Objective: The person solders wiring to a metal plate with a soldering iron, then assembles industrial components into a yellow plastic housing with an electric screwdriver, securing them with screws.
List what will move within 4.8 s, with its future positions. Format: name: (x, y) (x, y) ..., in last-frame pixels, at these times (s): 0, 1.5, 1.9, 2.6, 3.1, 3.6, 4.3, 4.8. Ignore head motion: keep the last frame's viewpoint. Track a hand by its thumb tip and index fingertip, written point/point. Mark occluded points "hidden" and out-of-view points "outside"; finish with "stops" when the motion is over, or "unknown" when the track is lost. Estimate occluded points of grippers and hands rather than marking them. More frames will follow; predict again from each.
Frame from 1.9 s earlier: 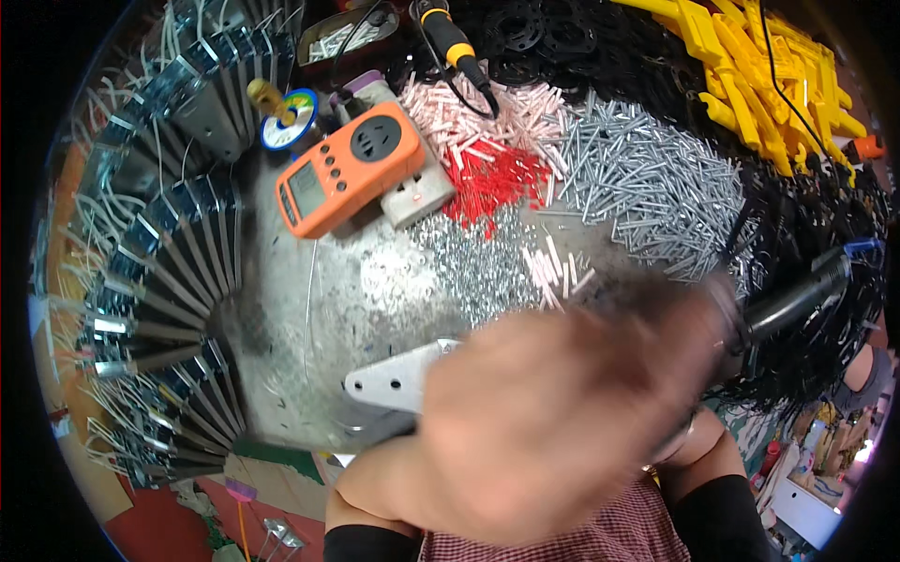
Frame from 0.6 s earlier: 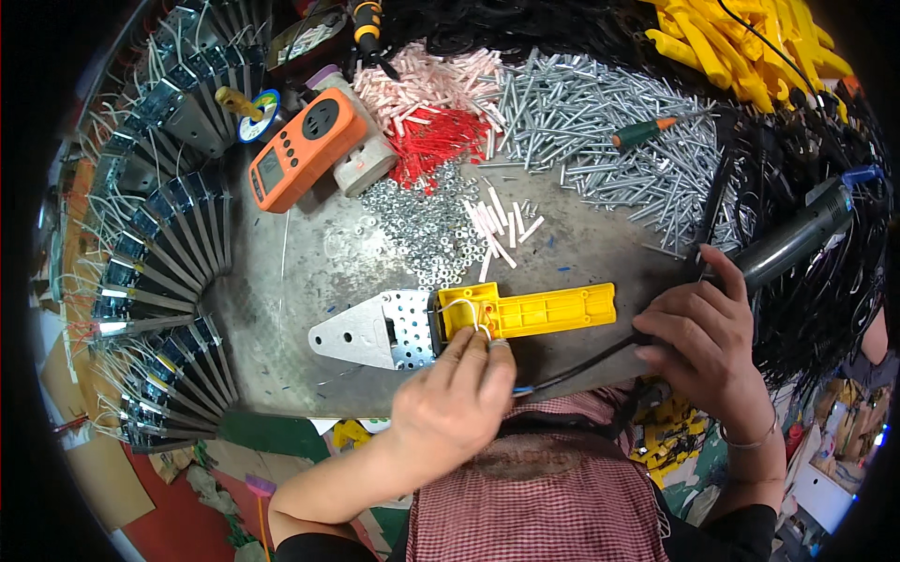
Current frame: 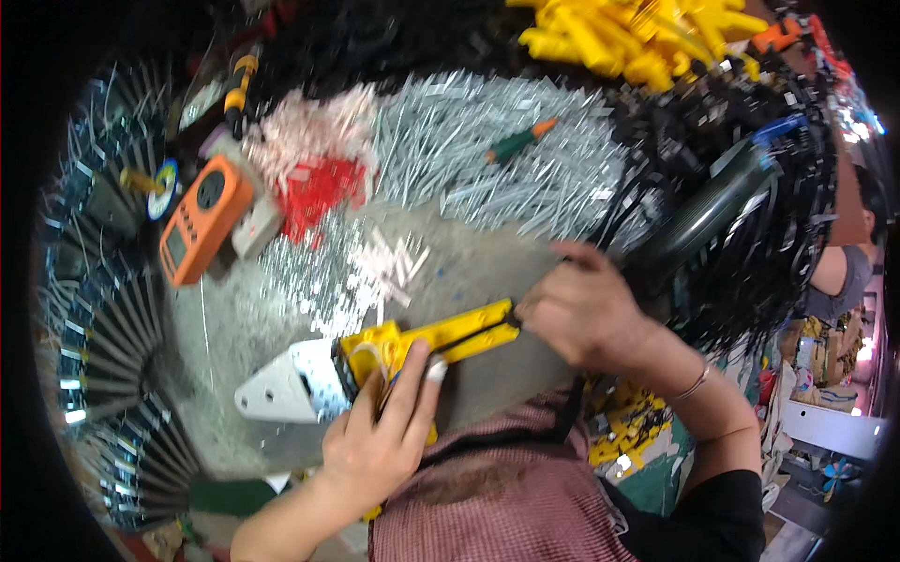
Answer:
metal heating plate with yellow housing: (335, 375) (347, 371) (347, 377) (356, 370) (350, 370) (348, 372) (335, 375) (362, 378)
yellow plastic housing cover: hidden outside outside (581, 348) (390, 362) (395, 370) (388, 373) (416, 373)
black power cord with plug: (605, 236) (582, 239) stops
left hand: (407, 403)/(424, 368) (421, 419)/(420, 366) (411, 416)/(414, 368) (425, 404)/(419, 367) (434, 468)/(443, 438) (442, 449)/(431, 416) (431, 451)/(418, 405) (446, 456)/(444, 413)
right hand: (541, 325)/(535, 317) (623, 10)/outside (621, 9)/(586, 33) (481, 321)/(494, 299) (438, 359)/(411, 311) (430, 349)/(426, 334) (424, 298)/(428, 288) (430, 249)/(408, 237)

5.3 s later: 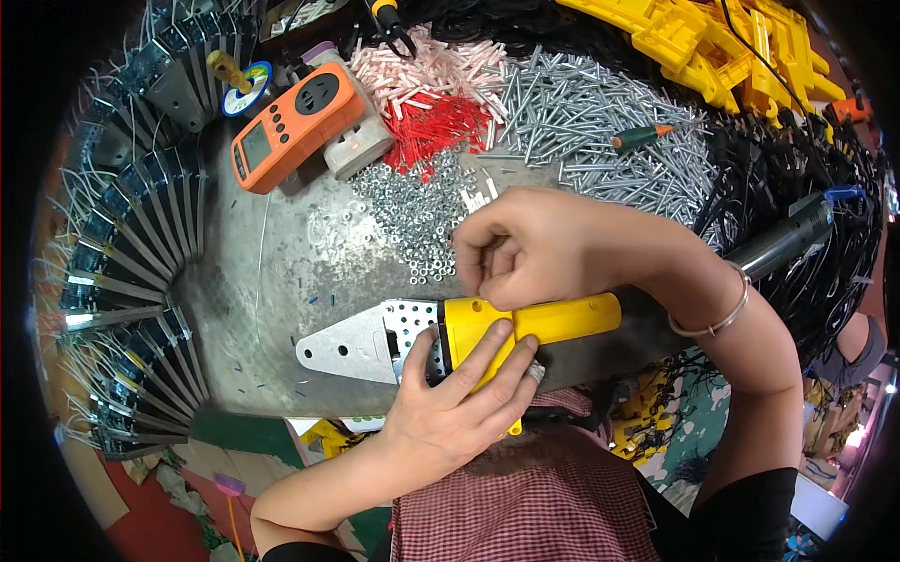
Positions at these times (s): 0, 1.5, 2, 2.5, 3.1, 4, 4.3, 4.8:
small silver screw: hidden hidden (551, 200) (560, 203) (597, 293) (592, 303) stops
small silver screw: hidden hidden hidden hidden hidden (555, 195) (540, 221) (528, 422)
left hand: (504, 409)/(519, 380) (498, 406)/(514, 386) (499, 407)/(520, 382) (503, 412)/(517, 386) (503, 407)/(519, 384) (495, 411)/(514, 380) (506, 409)/(525, 371) (481, 396)/(521, 369)
right hand: (496, 295)/(486, 286) (605, 216)/(607, 202) (555, 212)/(552, 186) (567, 212)/(569, 198) (606, 286)/(589, 276) (560, 203)/(558, 193) (555, 227)/(550, 214) (537, 430)/(533, 417)

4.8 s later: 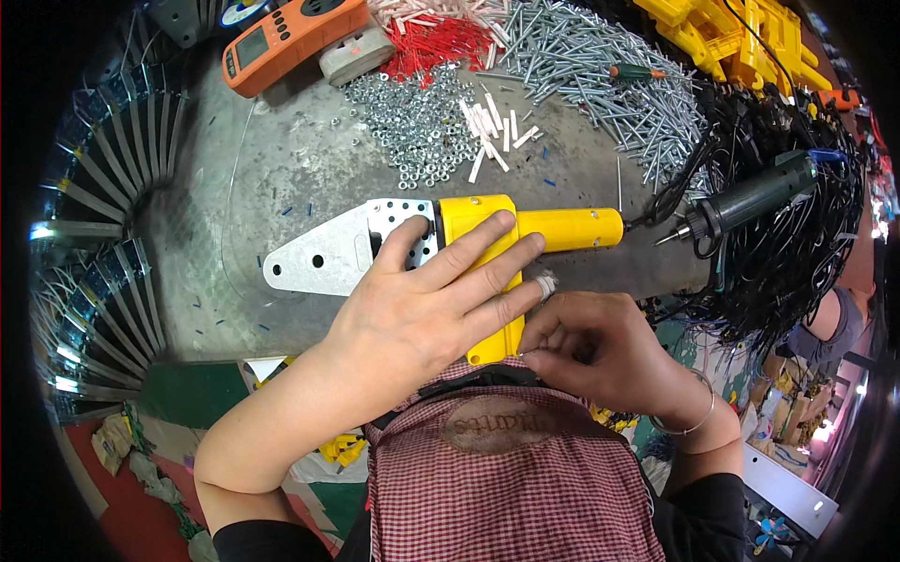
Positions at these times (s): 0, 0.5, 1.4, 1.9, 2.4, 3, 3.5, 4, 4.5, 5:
metal heating plate with yellow housing: (419, 236) (411, 236) (418, 227) (418, 219) (404, 236) (404, 230) (377, 240) (411, 238) (423, 254) (425, 253)
yellow plastic housing cover: (489, 242) (483, 235) (521, 257) (524, 259) (532, 259) (531, 263) (508, 266) (516, 238) (460, 236) (462, 232)
dark electric screwdriver: (752, 198) (752, 198) (752, 198) (752, 198) (752, 198) (752, 198) (773, 193) (821, 192) (775, 180) (754, 188)
long silver bolts: hidden hidden (614, 111) (568, 204) (529, 279) hidden hidden hidden hidden hidden
left hand: (472, 323)/(518, 290) (455, 333)/(511, 291) (481, 246)/(537, 209) (486, 221)/(531, 170) (506, 233)/(562, 193) (507, 244)/(561, 210) (480, 238)/(503, 208) (548, 244)/(571, 203) (561, 258)/(585, 216) (570, 242)/(580, 205)
right hand: (537, 362)/(532, 347) (491, 394)/(486, 373) (613, 154)/(615, 136) (585, 232)/(600, 214) (547, 308)/(552, 290) (557, 288)/(569, 277) (726, 199)/(786, 216) (857, 218)/(800, 108) (839, 279)/(789, 160) (858, 298)/(783, 108)

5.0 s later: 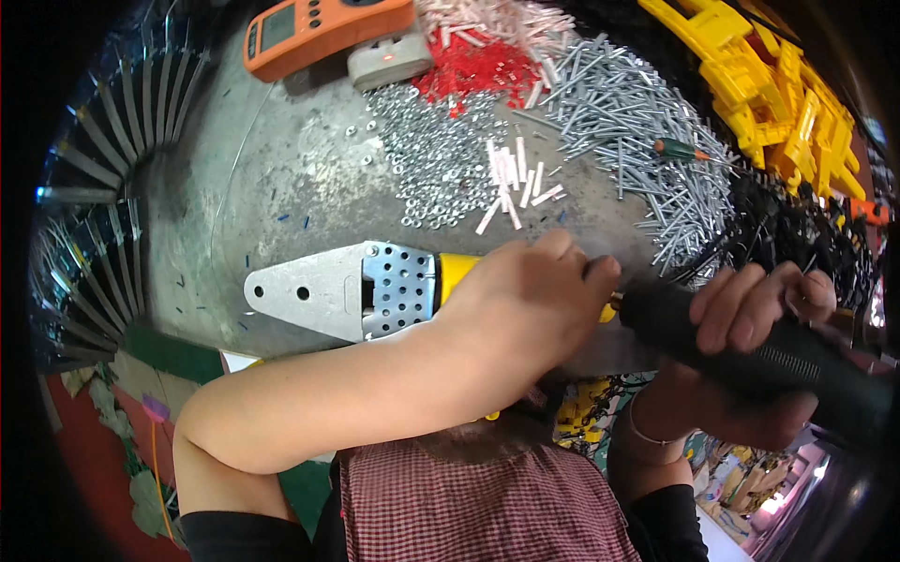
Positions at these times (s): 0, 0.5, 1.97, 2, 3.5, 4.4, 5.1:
metal heating plate with yellow housing: (416, 288) (415, 289) (445, 290) (450, 288) (468, 228) (449, 228) (443, 269)
yellow plastic housing cover: (458, 275) (459, 276) (507, 294) (508, 292) (540, 247) (522, 250) (509, 282)
dark electric screwdriver: (759, 354) (751, 395) (733, 367) (719, 358) (539, 561) (608, 559) (739, 526)
left hand: (563, 312)/(584, 278) (559, 309)/(586, 278) (484, 395)/(518, 366) (485, 393)/(517, 363) (507, 346)/(550, 313) (483, 371)/(548, 316) (489, 406)/(531, 352)
right hand: (808, 478)/(823, 263) (750, 470)/(760, 344) outside/(841, 265) outside/(792, 194) outside outside/(676, 512) outside/(839, 478)

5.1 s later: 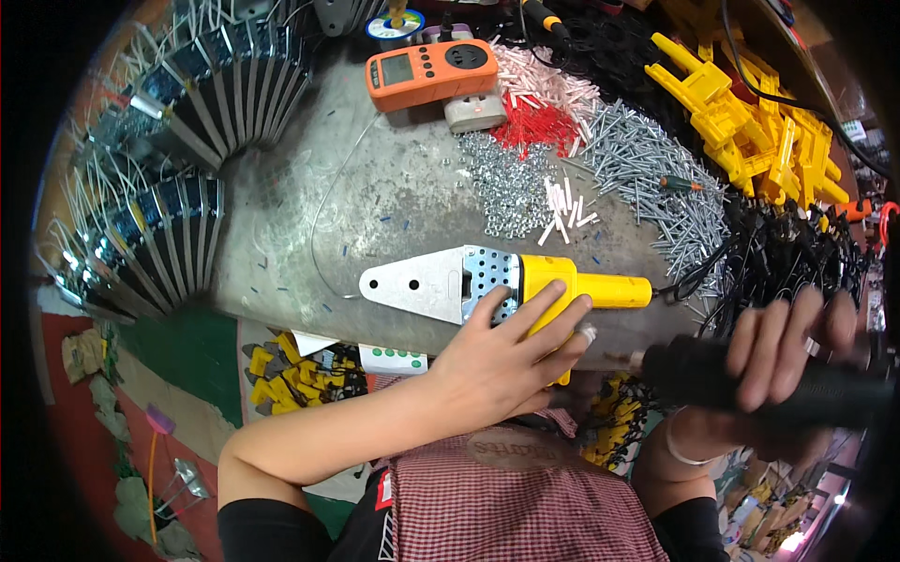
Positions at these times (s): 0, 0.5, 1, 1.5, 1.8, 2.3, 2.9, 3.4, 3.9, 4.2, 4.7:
metal heating plate with yellow housing: (501, 284) (489, 292) (483, 292) (461, 287) (456, 288) (466, 294) (473, 297) (477, 298) (480, 305) (478, 308) (488, 308)
yellow plastic housing cover: (555, 291) (543, 305) (538, 308) (517, 309) (513, 308) (523, 314) (527, 316) (531, 312) (532, 314) (528, 319) (537, 322)
dark electric screwdriver: (766, 382) (724, 313) (693, 321) (685, 322) (684, 320) (685, 321) (692, 316) (705, 293) (693, 288) stops
left hand: (542, 393)/(579, 334) (445, 198)/(446, 193) (469, 327)/(468, 309) (466, 330)/(473, 312) (466, 331)/(472, 314) (477, 329)/(473, 310) (470, 324)/(479, 308) (433, 167)/(436, 162) (466, 296)/(465, 276) (475, 295)/(468, 280) (480, 304)/(482, 277)
right hand: (816, 427)/(829, 324) (783, 305)/(769, 266) (744, 312)/(730, 282) (743, 319)/(725, 290) (738, 317)/(719, 290) (743, 313)/(720, 290) (749, 307)/(726, 278) (761, 282)/(742, 250) (749, 272)/(727, 248) stops

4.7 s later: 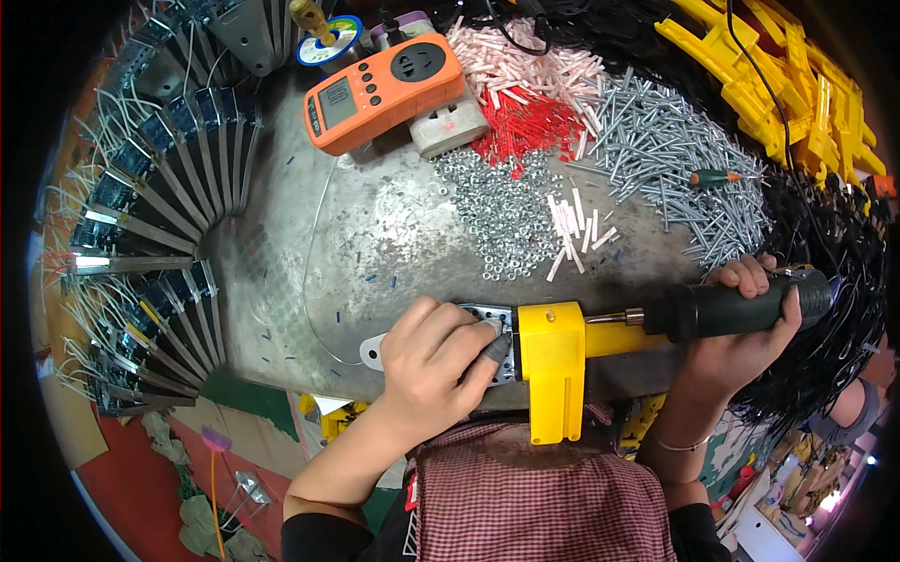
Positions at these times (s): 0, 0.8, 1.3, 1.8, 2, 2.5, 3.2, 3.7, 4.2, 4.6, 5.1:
metal heating plate with yellow housing: (502, 343) (470, 346) (476, 347) (489, 347) (472, 345) (457, 337) (413, 374) (330, 348) (309, 282) (313, 282) (271, 306)
yellow plastic housing cover: (557, 350) (534, 356) (541, 355) (550, 355) (538, 355) (531, 348) (487, 387) (345, 318) (315, 250) (315, 251) (259, 288)
black power cord with plug: (754, 283) (754, 283) (754, 283) (754, 283) (754, 283) (754, 283) (714, 281) (556, 223) (508, 88) (505, 84) (249, 139)
dark electric screwdriver: (734, 305) (718, 309) (718, 308) (726, 313) (727, 311) (795, 296) (814, 281) (814, 281) (814, 281) (814, 281) hidden
left hand: (488, 355)/(485, 331) (470, 349)/(476, 332) (466, 351)/(479, 331) (469, 353)/(488, 330) (447, 350)/(468, 334) (451, 373)/(456, 311) (404, 408)/(393, 377) (309, 337)/(284, 302) (325, 307)/(276, 267) (333, 310)/(279, 267) (276, 379)/(239, 363)
right hand: (795, 294)/(773, 261) (791, 298)/(764, 265) (788, 291)/(756, 261) (792, 296)/(764, 272) (785, 295)/(753, 269) (776, 315)/(812, 312) (764, 214)/(783, 195) outside (440, 35)/(419, 20) (445, 34)/(424, 20) (337, 324)/(308, 301)

